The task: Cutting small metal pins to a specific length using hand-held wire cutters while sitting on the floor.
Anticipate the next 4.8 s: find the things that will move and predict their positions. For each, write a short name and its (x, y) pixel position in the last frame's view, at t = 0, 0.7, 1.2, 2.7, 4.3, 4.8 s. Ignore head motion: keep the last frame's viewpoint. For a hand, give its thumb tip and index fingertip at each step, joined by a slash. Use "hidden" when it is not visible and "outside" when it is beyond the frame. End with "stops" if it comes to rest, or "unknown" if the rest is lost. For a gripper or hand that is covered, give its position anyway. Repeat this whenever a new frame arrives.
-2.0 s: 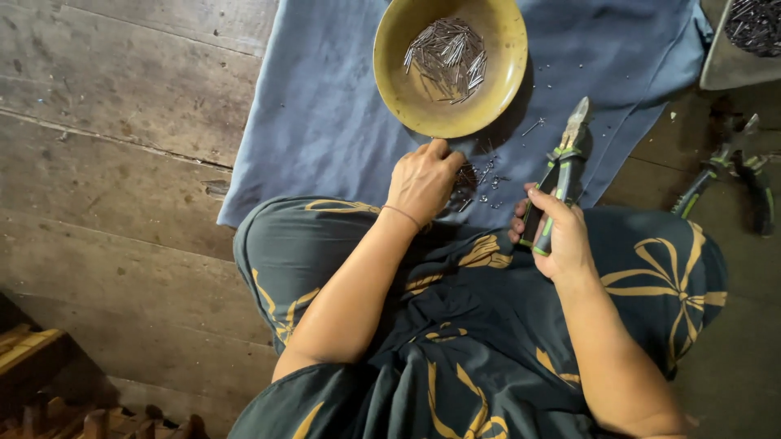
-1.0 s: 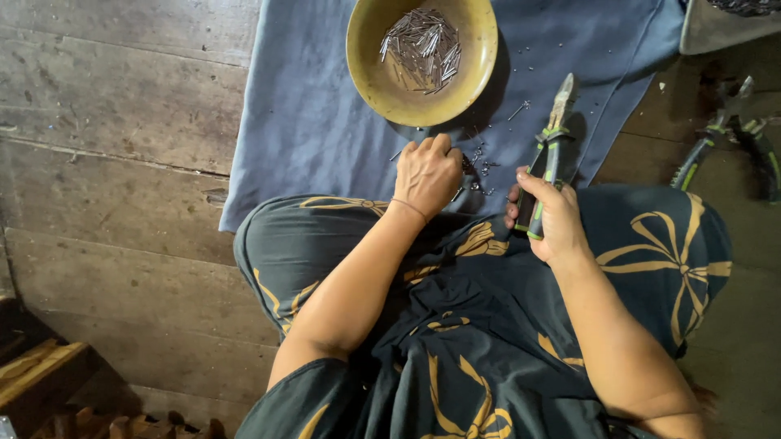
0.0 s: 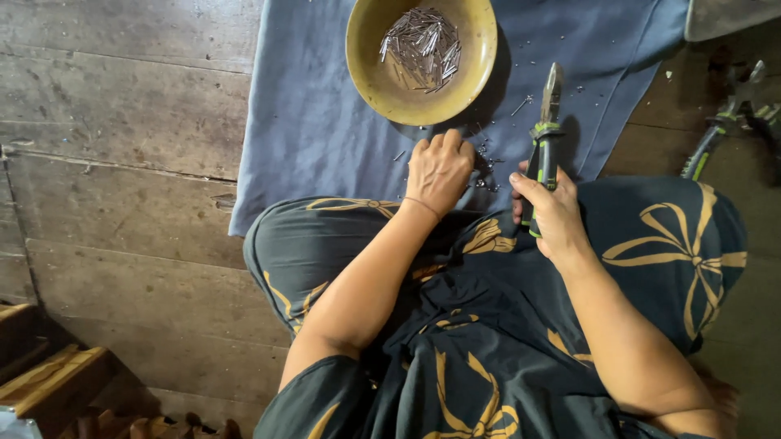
green and black wire cutters: (545, 149) (537, 155) (527, 183) (495, 185) (688, 185) hidden
small metal pin: hidden (476, 132) (478, 132) (479, 128) (424, 78) hidden
left hand: (462, 152)/(461, 161) (474, 136)/(478, 129) (480, 141)/(472, 112) (480, 133)/(476, 128) (426, 82)/(420, 79) (470, 154)/(469, 151)
right hand: (511, 177)/(519, 170) (544, 175)/(526, 165) (533, 195)/(528, 183) (527, 185)/(477, 209) (590, 215)/(596, 210) unknown

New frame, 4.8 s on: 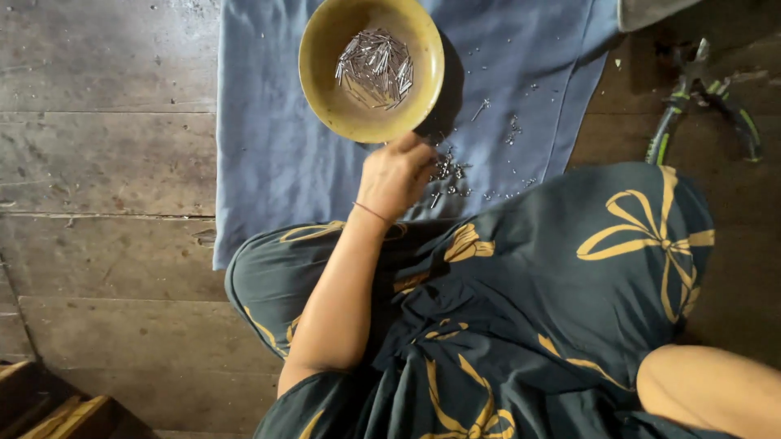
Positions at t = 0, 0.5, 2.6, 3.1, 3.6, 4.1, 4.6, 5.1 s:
green and black wire cutters: hidden hidden (556, 157) (537, 147) (530, 148) stops
left hand: (430, 165)/(428, 163) (429, 186)/(432, 174) (435, 172)/(434, 159) (435, 165)/(448, 152) (439, 166)/(445, 151) (438, 155)/(440, 143) (430, 166)/(439, 144) (370, 182)/(377, 178)

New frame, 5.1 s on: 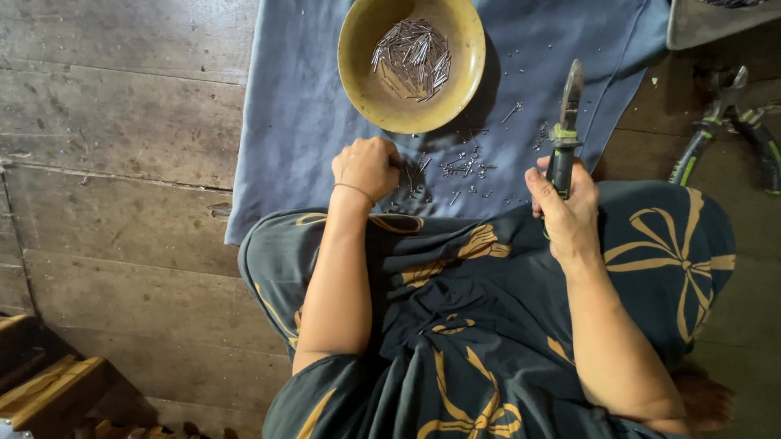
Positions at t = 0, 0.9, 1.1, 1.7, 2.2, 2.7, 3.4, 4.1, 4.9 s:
green and black wire cutters: (563, 145) (563, 144) (564, 144) (560, 142) (559, 144) (558, 143) (548, 141) (545, 145) (532, 162)
left hand: (392, 170)/(399, 166) (378, 169)/(386, 166) (363, 158)/(377, 156) (444, 192)/(452, 184) (431, 167)/(436, 163) (445, 158)/(444, 157) (448, 162)/(448, 162) (453, 166)/(452, 170) (464, 136)/(468, 114)
right hand: (531, 169)/(537, 168) (531, 169)/(538, 167) (531, 169)/(538, 167) (528, 169)/(539, 167) (527, 169)/(539, 167) (525, 169)/(538, 166) (519, 170)/(536, 164) (515, 173)/(533, 167) (541, 167)/(511, 171)

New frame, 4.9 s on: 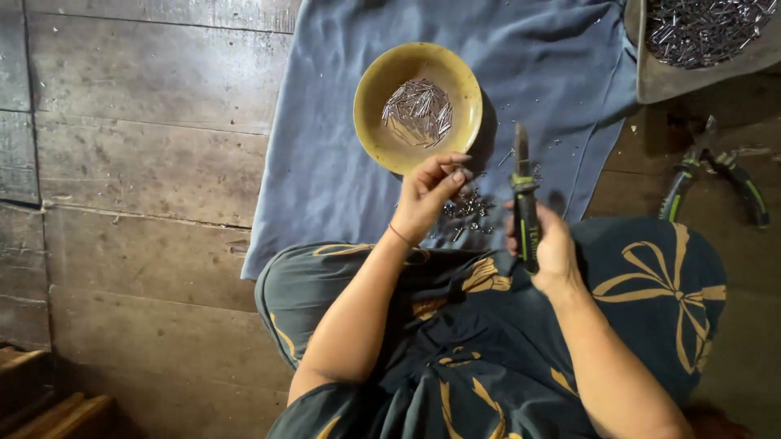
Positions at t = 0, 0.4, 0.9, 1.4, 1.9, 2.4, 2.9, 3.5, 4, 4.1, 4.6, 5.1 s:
green and black wire cutters: (525, 198) (473, 223) (480, 215) (479, 218) (478, 220) (477, 228) (476, 236) (509, 209) (555, 194) (554, 195) (558, 191) (547, 193)
small metal pin: (463, 169) (445, 157) (459, 165) (463, 165) (466, 165) (478, 176) (478, 180) (426, 152) hidden hidden hidden hidden
left hand: (461, 175)/(465, 156) (442, 160)/(441, 153) (456, 169)/(452, 162) (464, 171)/(459, 164) (465, 170)/(461, 167) (475, 179)/(473, 175) (475, 183)/(475, 183) (441, 151)/(427, 153) (456, 242)/(458, 212) (449, 230)/(454, 207) (454, 208)/(450, 210) (470, 198)/(472, 177)
right hand: (533, 202)/(506, 206) (478, 235)/(475, 220) (501, 217)/(470, 222) (496, 225)/(462, 238) (486, 232)/(465, 250) (501, 225)/(443, 231) (468, 241)/(448, 258) (493, 224)/(486, 232) (530, 213)/(526, 215) (528, 214)/(524, 215) (528, 209)/(527, 211) (521, 211)/(521, 215)

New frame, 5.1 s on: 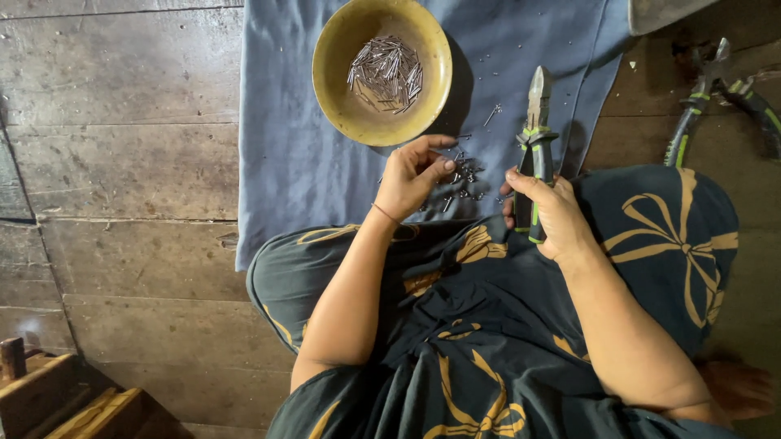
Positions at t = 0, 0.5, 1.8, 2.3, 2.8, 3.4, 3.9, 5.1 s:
green and black wire cutters: (535, 152) (529, 152) (541, 144) (541, 144) (537, 145) (545, 140) (532, 145) (525, 146)
left hand: (454, 167)/(454, 144) (451, 156)/(453, 129) (441, 175)/(439, 174) (458, 172)/(454, 178) (470, 169)/(475, 166) (409, 174)/(406, 157) (398, 217)/(395, 213) (377, 184)/(380, 175)
right hand: (508, 175)/(509, 180) (535, 152)/(505, 176) (547, 146)/(513, 168) (544, 146)/(512, 168) (538, 146)/(509, 168) (548, 141)/(516, 165) (531, 143)/(505, 167) (520, 151)/(503, 170)

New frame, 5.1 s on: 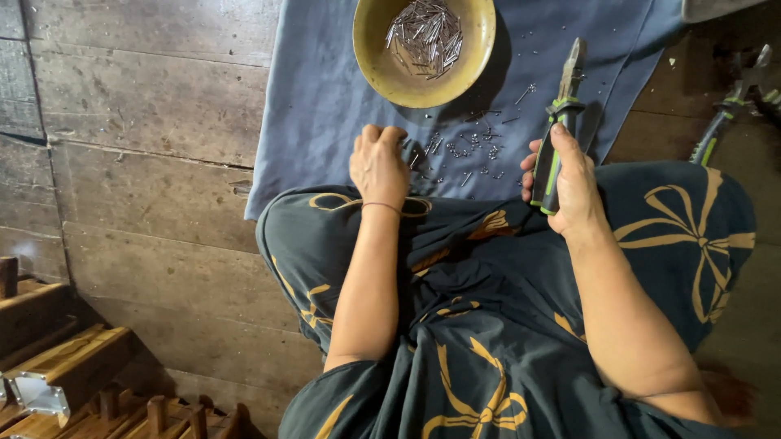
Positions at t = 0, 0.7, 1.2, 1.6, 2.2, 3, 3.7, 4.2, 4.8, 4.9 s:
green and black wire cutters: (559, 124) (552, 126) (554, 125) (547, 126) (482, 177) (476, 171) (468, 190) (470, 197) (501, 219) (518, 230)
small metal pin: hidden hidden hidden hidden (424, 127) (438, 128) (461, 136) (464, 145) (437, 143) (427, 124)
left hand: (400, 151)/(404, 142) (414, 168)/(418, 159) (408, 166)/(406, 162) (421, 159)/(413, 156) (424, 129)/(415, 112) (438, 137)/(429, 113) (458, 138)/(454, 134) (461, 148)/(459, 146) (442, 143)/(438, 143) (427, 129)/(422, 130)
right hand: (554, 127)/(531, 147) (543, 131)/(527, 149) (544, 131)/(529, 150) (535, 134)/(524, 152) (484, 186)/(485, 172) (486, 168)/(464, 188) (487, 179)/(437, 205) (452, 215)/(442, 221) (478, 235)/(472, 242) (493, 246)/(487, 258)

